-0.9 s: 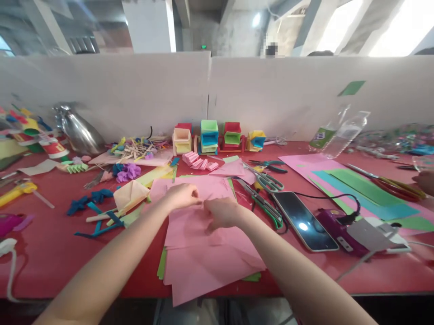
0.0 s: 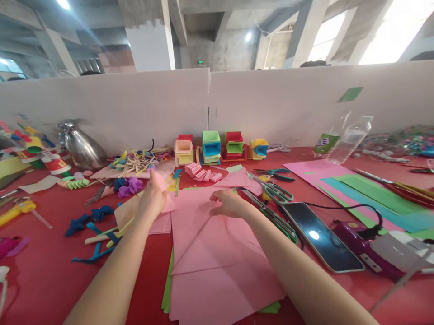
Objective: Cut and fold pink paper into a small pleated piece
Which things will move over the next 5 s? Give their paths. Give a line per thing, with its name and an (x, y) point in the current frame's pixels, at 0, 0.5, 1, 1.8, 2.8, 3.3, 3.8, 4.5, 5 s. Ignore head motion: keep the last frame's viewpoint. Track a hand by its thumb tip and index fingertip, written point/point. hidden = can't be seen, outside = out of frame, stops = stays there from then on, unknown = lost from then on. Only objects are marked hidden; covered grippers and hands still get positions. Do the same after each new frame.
square pink paper with diagonal fold: (210, 244) (210, 242) (216, 194) (207, 200) (208, 209) (210, 218) (206, 217) (208, 215) (209, 210)
pink paper offcut strip: (161, 189) (165, 197) stops
left hand: (167, 190)/(160, 172) (211, 220)/(211, 211) (196, 189)/(197, 189) (196, 199)/(207, 192) (191, 196)/(200, 191) (195, 199)/(196, 203) (192, 198)/(192, 203) (191, 197)/(195, 200) (195, 198)/(199, 199)
right hand: (211, 214)/(211, 202) (226, 226)/(227, 217) (231, 197)/(239, 202) (216, 218)/(215, 199) (229, 212)/(215, 203) (223, 202)/(222, 203) (220, 204)/(226, 200) (221, 198)/(220, 204) (222, 197)/(221, 200)

